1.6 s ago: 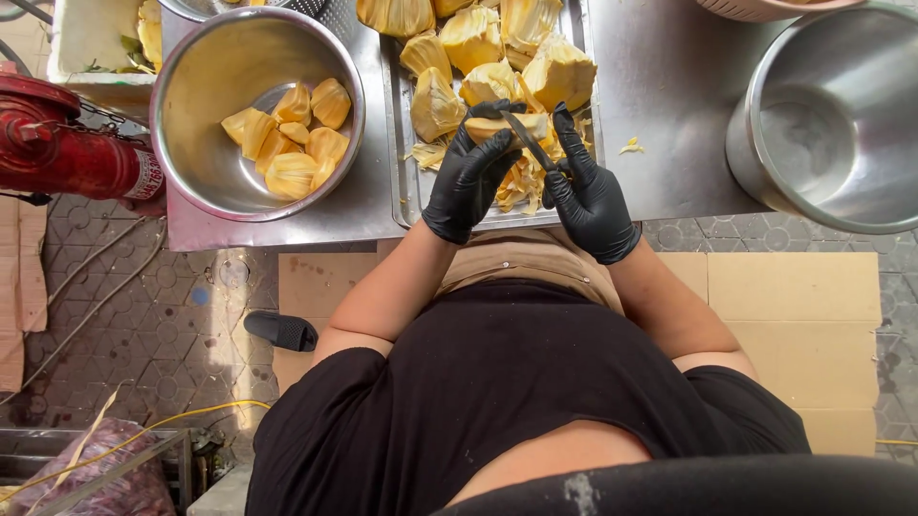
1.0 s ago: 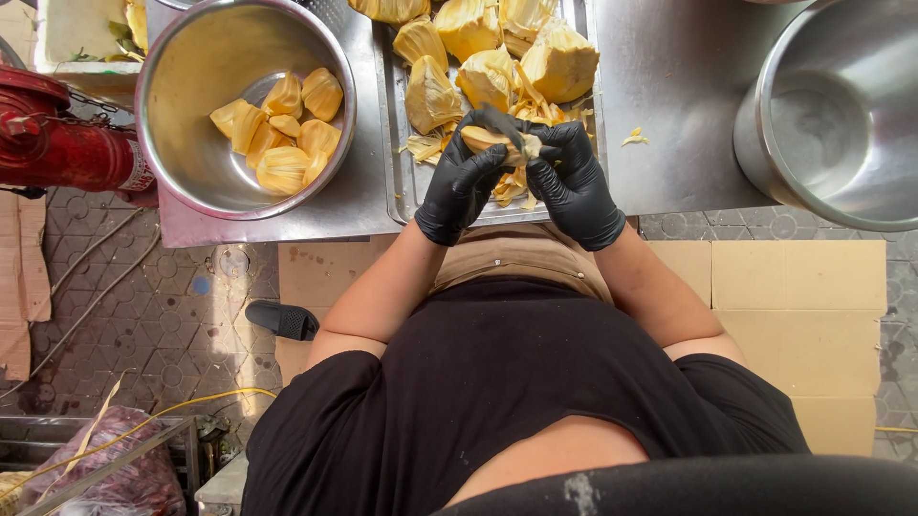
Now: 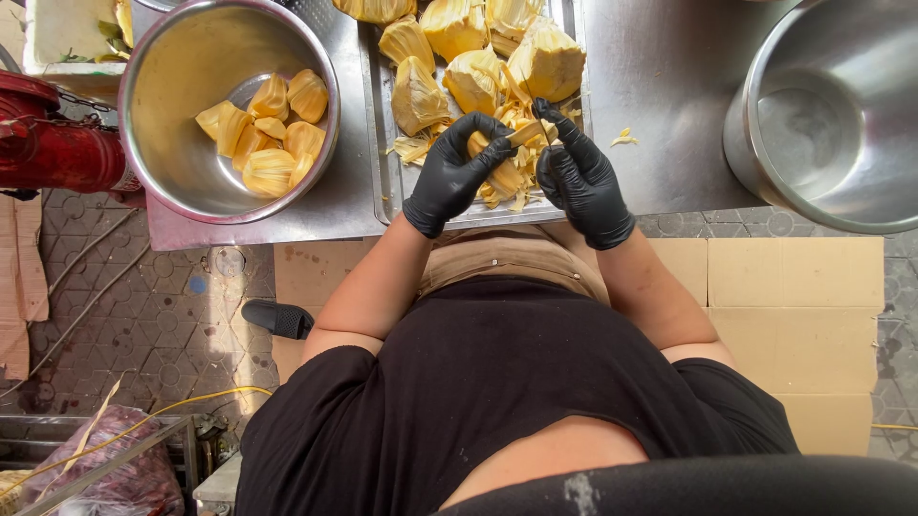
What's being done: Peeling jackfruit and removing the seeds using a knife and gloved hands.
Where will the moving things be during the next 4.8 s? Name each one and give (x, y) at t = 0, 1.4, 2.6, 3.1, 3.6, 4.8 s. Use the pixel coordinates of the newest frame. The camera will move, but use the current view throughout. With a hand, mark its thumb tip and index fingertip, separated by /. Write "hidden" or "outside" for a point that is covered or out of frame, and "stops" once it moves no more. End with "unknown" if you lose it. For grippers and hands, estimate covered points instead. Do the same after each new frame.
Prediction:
yellow-handled knife: (551, 146) (548, 15) (509, 93) (508, 101) hidden hidden
slim jackfruit pod: (496, 161) (409, 146) (461, 110) (464, 130) (455, 113) (472, 134)
left hand: (506, 150)/(505, 140) (441, 160)/(402, 111) (460, 135)/(435, 82) (453, 137)/(447, 103) (453, 123)/(439, 98) (473, 154)/(448, 91)
right hand: (550, 157)/(541, 108) (502, 39)/(496, 30) (491, 128)/(479, 102) (490, 132)/(471, 116) (475, 131)/(481, 102) (480, 148)/(476, 116)

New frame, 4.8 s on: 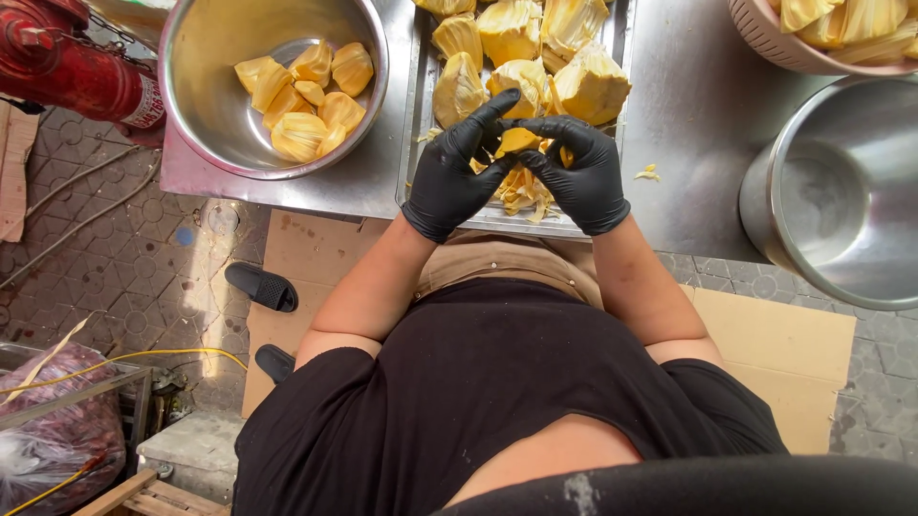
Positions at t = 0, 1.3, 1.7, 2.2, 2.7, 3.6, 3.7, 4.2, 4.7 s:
yellow-handled knife: hidden (566, 121) (653, 106) (596, 138) (585, 118) (616, 155) (619, 149) (579, 171) (549, 193)
slim jackfruit pod: (519, 142) (519, 143) (598, 95) (593, 130) (452, 55) outside outside hidden hidden
plump jackfruit pod: hidden hidden hidden hidden hidden hidden hidden (489, 36) (502, 138)
left hand: (518, 162)/(511, 97) (501, 132)/(504, 114) (394, 96)/(400, 70) (459, 34)/outside (446, 50)/(457, 21) outside outside (469, 6)/(500, 5) (488, 105)/(504, 126)
right hand: (522, 157)/(525, 126) (521, 137)/(524, 113) (621, 96)/(627, 74) (596, 120)/(562, 99) (554, 143)/(531, 121) (590, 180)/(588, 147) (596, 177)/(594, 144) (595, 169)/(570, 132) (545, 200)/(554, 151)

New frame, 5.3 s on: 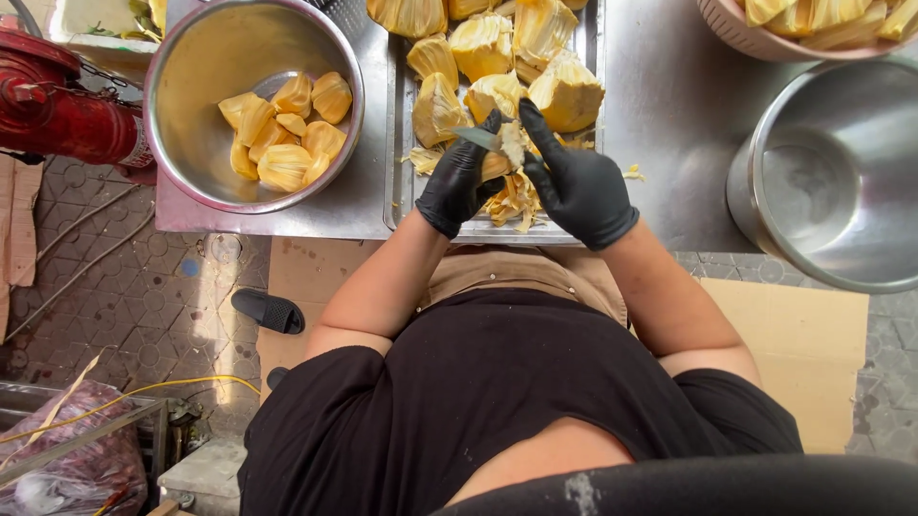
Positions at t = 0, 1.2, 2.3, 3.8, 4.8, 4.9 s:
yellow-handled knife: (509, 149) hidden (535, 156) (490, 163) (542, 163) (541, 164)
plump jackfruit pod: (501, 152) (488, 173) (451, 104) (495, 157) (480, 139) (481, 134)
left hand: (490, 126)/(508, 122) (488, 145)/(507, 132) (436, 116)/(444, 72) (505, 195)/(506, 139) (505, 177)/(495, 104) (505, 173)/(491, 99)
right hand: (523, 163)/(527, 102) (547, 136)/(534, 109) (543, 176)/(551, 113) (512, 185)/(517, 120) (545, 162)/(514, 157) (512, 182)/(511, 147)

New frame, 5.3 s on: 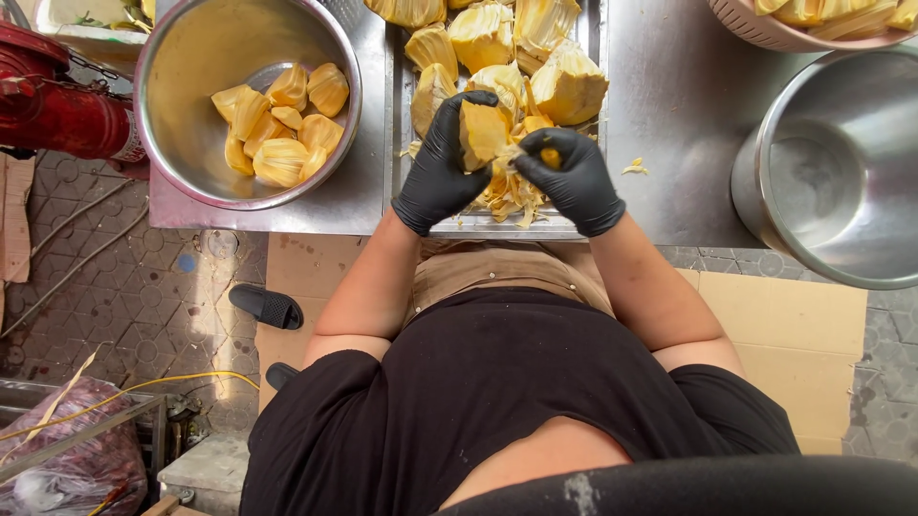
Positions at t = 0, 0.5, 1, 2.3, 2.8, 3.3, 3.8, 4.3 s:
yellow-handled knife: (549, 152) (546, 137) (503, 169) (520, 137) (540, 132) (600, 109) (546, 136) (554, 133)
plump jackfruit pod: (483, 135) (468, 124) (450, 114) (456, 117) (487, 132) (466, 120) (450, 106) (479, 128)
left hand: (487, 168)/(488, 99) (491, 162)/(481, 87) (482, 140)/(446, 88) (487, 156)/(454, 67) (503, 160)/(477, 77) (478, 165)/(477, 79) (430, 123)/(467, 96) (473, 159)/(476, 90)
right hand: (519, 162)/(520, 149) (531, 153)/(553, 148) (510, 182)/(509, 127) (530, 155)/(535, 101) (506, 147)/(511, 125) (570, 117)/(559, 107) (521, 153)/(542, 84) (522, 147)/(519, 137)

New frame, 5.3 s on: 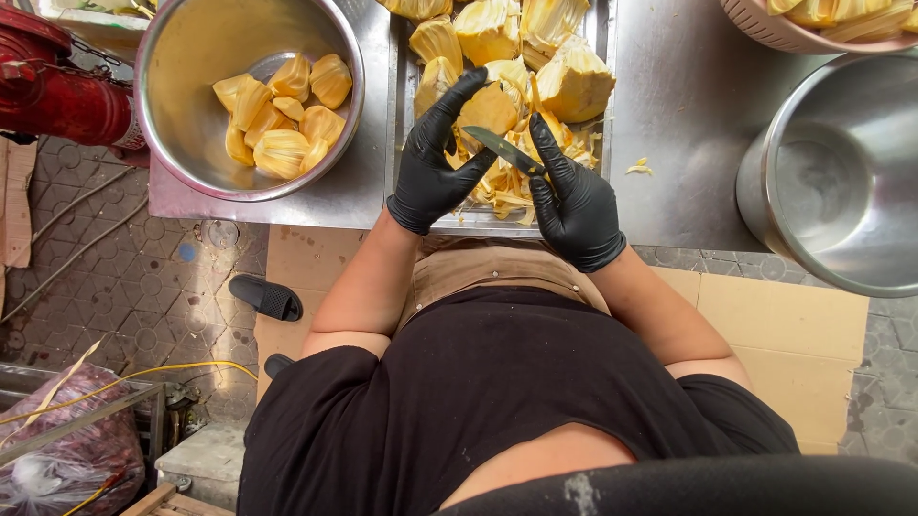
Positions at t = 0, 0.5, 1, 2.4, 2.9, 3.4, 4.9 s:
yellow-handled knife: (528, 165) (514, 137) (544, 90) (533, 136) (568, 131) (540, 142) (556, 131)
plump jackfruit pod: (486, 116) (489, 124) (478, 111) (466, 131) (458, 128) (480, 144) (488, 153)
left hand: (496, 151)/(481, 83) (503, 153)/(481, 86) (490, 148)/(471, 71) (434, 167)/(452, 77) (485, 149)/(445, 64) (502, 164)/(484, 90) (489, 163)/(501, 115)
right hand: (534, 175)/(539, 122) (525, 155)/(525, 104) (550, 133)/(557, 79) (495, 157)/(496, 146) (532, 154)/(534, 136) (509, 161)/(505, 153) (518, 156)/(517, 149)

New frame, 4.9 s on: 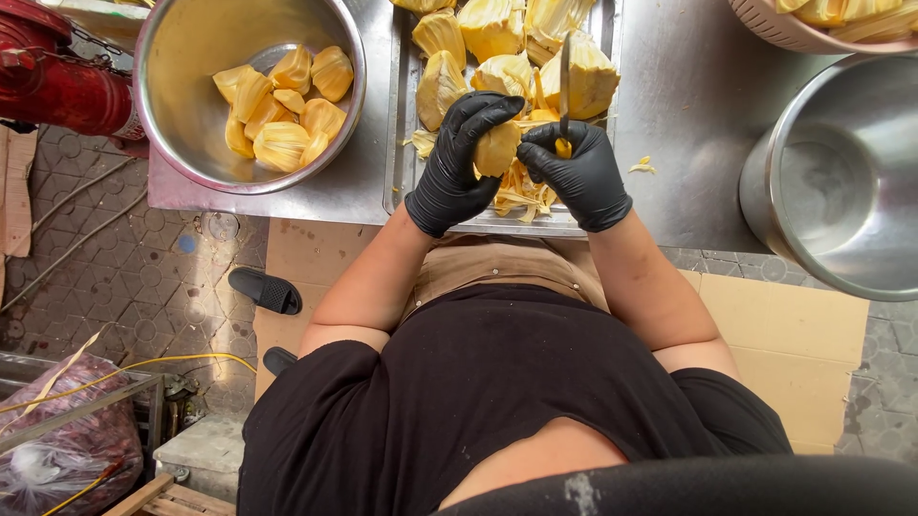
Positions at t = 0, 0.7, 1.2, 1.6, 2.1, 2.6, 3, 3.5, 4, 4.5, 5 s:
yellow-handled knife: (564, 126) (575, 128) (565, 121) (550, 136) (586, 141) (665, 160) (642, 139) (614, 140) (607, 152) (634, 118) (682, 109)
plump jackfruit pod: (496, 146) (471, 128) (482, 140) (330, 61) (263, 35) stops
left hand: (495, 157)/(510, 108) (489, 153)/(484, 88) (500, 160)/(498, 106) (337, 100)/(294, 19) (345, 49)/outside (567, 107)/(638, 64) (535, 97)/(486, 80) (511, 42)/(502, 31) outside outside outside
right hand: (525, 150)/(524, 143) (531, 144)/(533, 125) (529, 144)/(531, 136) (545, 162)/(538, 134) (571, 162)/(566, 122) (630, 163)/(647, 117) (603, 158)/(616, 111) (593, 171)/(606, 136) (592, 166)/(608, 132) (618, 139)/(609, 107) (665, 126)/(665, 82)

